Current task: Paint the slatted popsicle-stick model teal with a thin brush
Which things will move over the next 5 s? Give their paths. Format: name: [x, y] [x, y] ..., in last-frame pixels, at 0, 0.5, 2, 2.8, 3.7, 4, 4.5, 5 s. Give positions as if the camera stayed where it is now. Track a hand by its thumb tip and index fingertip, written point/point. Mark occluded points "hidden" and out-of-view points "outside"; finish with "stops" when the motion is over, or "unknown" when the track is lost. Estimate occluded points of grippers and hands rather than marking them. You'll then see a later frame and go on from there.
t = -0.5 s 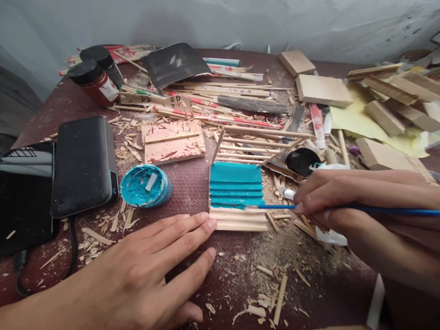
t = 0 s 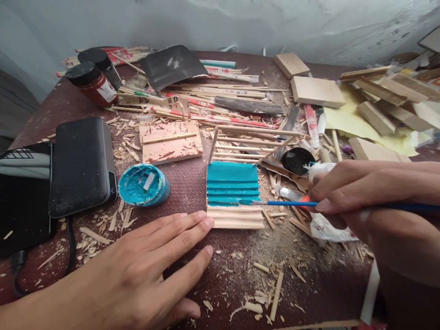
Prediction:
thin blue paintbrush: [351, 205] [343, 211] [368, 194] hidden [154, 173] hidden [336, 251] [311, 262]
left hand: [203, 299]/[206, 254] [204, 300]/[207, 254] [204, 300]/[208, 253] [201, 306]/[212, 251] [206, 316]/[207, 255] [203, 313]/[210, 254] [206, 303]/[209, 252] [206, 298]/[206, 254]
right hand: [335, 195]/[328, 211] [300, 206]/[308, 227] [322, 187]/[321, 210] unknown

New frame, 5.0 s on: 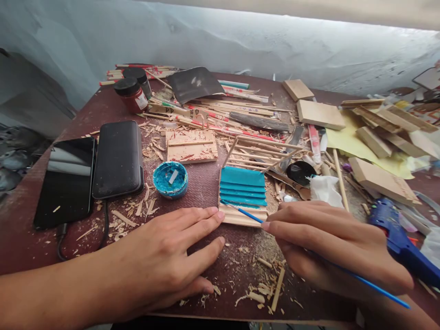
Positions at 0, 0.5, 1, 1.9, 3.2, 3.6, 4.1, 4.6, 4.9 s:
thin blue paintbrush: [309, 248] [307, 265] [301, 265] [308, 263] [319, 269] [325, 267] [326, 265] [337, 272] [335, 272]
right hand: [276, 229]/[263, 237] [263, 247]/[255, 243] [272, 246]/[254, 247] [291, 247]/[267, 241] [281, 244]/[268, 243] [288, 240]/[273, 244] [285, 234]/[273, 239] [295, 238]/[279, 241] [287, 236]/[275, 240]

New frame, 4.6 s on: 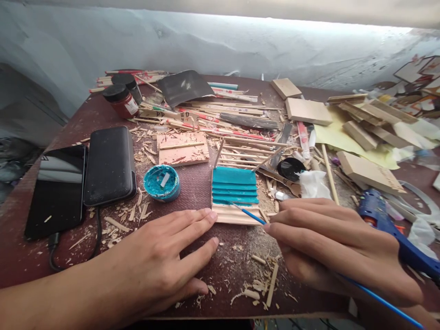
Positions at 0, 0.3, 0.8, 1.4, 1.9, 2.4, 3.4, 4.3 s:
thin blue paintbrush: [320, 262] [318, 262] [324, 254] [339, 267] [322, 244] [333, 253] [327, 245] [322, 257]
right hand: [282, 232]/[267, 236] [274, 231]/[264, 235] [287, 227]/[272, 232] [291, 228]/[277, 237] [286, 215]/[275, 229] [285, 224]/[282, 231] [288, 220]/[283, 234] [275, 236]/[275, 239]

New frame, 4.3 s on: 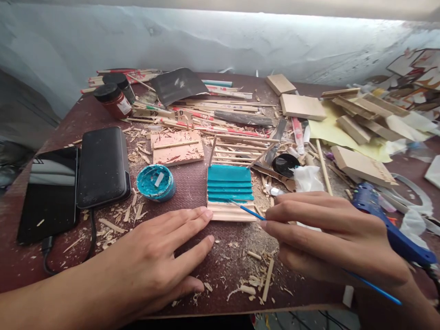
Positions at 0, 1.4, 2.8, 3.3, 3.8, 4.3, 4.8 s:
thin blue paintbrush: [313, 250] [356, 234] hidden [369, 189] [349, 192] [343, 190] [345, 190]
left hand: [205, 270]/[211, 243] [205, 272]/[210, 242] [206, 291]/[207, 247] [200, 272]/[211, 240] [204, 272]/[211, 242] [198, 276]/[208, 244] [195, 278]/[206, 245]
right hand: [268, 232]/[268, 234] [315, 213]/[312, 234] unknown

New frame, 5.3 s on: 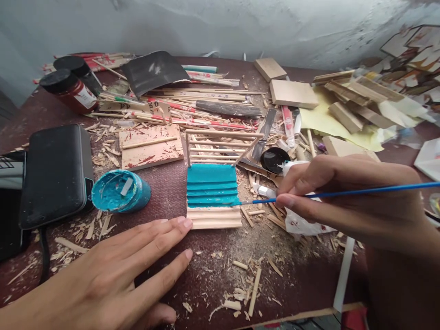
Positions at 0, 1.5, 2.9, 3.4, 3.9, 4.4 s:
thin blue paintbrush: [337, 193] [337, 211] [368, 236] [347, 238] [359, 238] [334, 221]
right hand: [276, 201]/[304, 208] [264, 207]/[290, 216] [274, 213]/[312, 233] [270, 215]/[303, 239] [277, 209]/[314, 233] unknown

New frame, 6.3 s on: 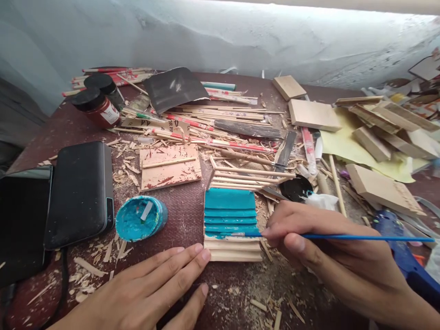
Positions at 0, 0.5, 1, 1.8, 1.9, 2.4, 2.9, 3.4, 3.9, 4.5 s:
thin blue paintbrush: [333, 237] [334, 234] [332, 234] [330, 223] [335, 224] [341, 230] [373, 223] [357, 224] [362, 228] [414, 205]
left hand: [181, 293]/[205, 288] [176, 301]/[203, 290] [177, 307]/[202, 291] [176, 309]/[201, 290] [175, 308]/[201, 290] [173, 309]/[200, 291] [175, 308]/[199, 291] [178, 314]/[199, 292] outside/[199, 288] outside/[208, 285]
right hand: [272, 243]/[268, 243] [279, 237]/[281, 253] [276, 233]/[273, 238] [275, 226]/[273, 238] [277, 227]/[278, 241] [281, 237]/[283, 245] [303, 223]/[306, 241] [295, 226]/[297, 244] [311, 226]/[313, 251] [381, 198]/[329, 224]

